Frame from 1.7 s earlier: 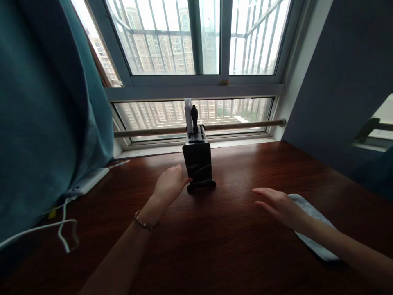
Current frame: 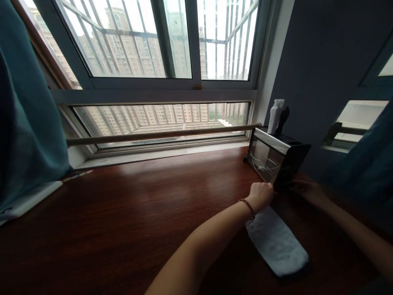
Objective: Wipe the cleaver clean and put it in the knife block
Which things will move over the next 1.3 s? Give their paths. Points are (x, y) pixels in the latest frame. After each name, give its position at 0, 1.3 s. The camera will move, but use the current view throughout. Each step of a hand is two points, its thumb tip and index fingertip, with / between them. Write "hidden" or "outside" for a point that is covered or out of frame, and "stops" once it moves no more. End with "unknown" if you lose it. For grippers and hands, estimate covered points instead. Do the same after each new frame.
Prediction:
pale blue cloth: (276, 240) (244, 182)
left hand: (276, 192)/(268, 191) outside
right hand: (292, 187)/(291, 182) (233, 187)/(232, 178)

